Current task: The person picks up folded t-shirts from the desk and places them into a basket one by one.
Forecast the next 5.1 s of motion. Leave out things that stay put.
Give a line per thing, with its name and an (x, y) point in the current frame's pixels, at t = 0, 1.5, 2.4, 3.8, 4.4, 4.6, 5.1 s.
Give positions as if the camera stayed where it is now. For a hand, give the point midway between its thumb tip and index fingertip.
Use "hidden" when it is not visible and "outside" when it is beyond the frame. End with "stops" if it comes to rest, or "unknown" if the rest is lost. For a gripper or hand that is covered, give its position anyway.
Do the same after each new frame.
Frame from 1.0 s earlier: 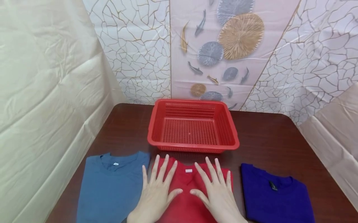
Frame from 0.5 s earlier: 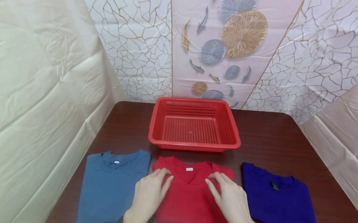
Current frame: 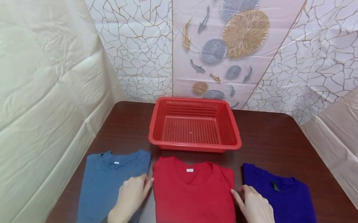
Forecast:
folded red t-shirt: (194, 193) (195, 193) (199, 161) (196, 125) (194, 130) stops
left hand: (155, 182) (173, 178) (171, 146) (178, 115) (178, 124) (177, 125) (183, 129)
right hand: (236, 191) (223, 189) (234, 156) (218, 121) (216, 128) (219, 128) (214, 136)

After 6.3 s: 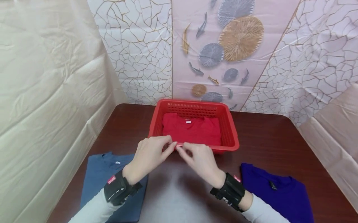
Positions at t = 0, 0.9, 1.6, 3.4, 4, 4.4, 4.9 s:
folded slate blue t-shirt: (106, 175) (106, 175) (114, 184) (141, 162) (177, 138) (190, 127) (195, 123)
left hand: (176, 147) (95, 167) (98, 169) (119, 150) (159, 121) (173, 113) (180, 110)
right hand: (184, 151) (153, 172) (143, 171) (168, 146) (201, 127) (212, 119) (217, 116)

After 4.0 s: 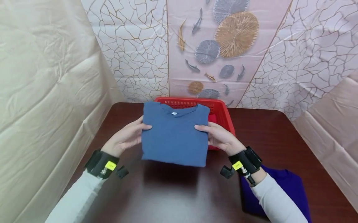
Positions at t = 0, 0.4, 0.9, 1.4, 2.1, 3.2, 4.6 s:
folded slate blue t-shirt: (175, 135) (187, 124) (193, 120) (191, 124) stops
left hand: (156, 119) (171, 110) (177, 108) (177, 115) (182, 119) (184, 130) (248, 169)
right hand: (199, 124) (209, 116) (214, 113) (213, 119) (201, 128) (203, 131) (277, 175)

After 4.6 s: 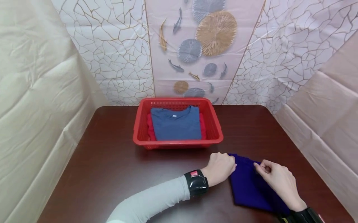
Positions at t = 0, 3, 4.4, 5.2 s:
folded dark purple t-shirt: (257, 185) (239, 150) (180, 118) (177, 125)
left hand: (234, 164) (216, 136) (165, 113) (161, 119)
right hand: (261, 167) (255, 143) (197, 112) (199, 115)

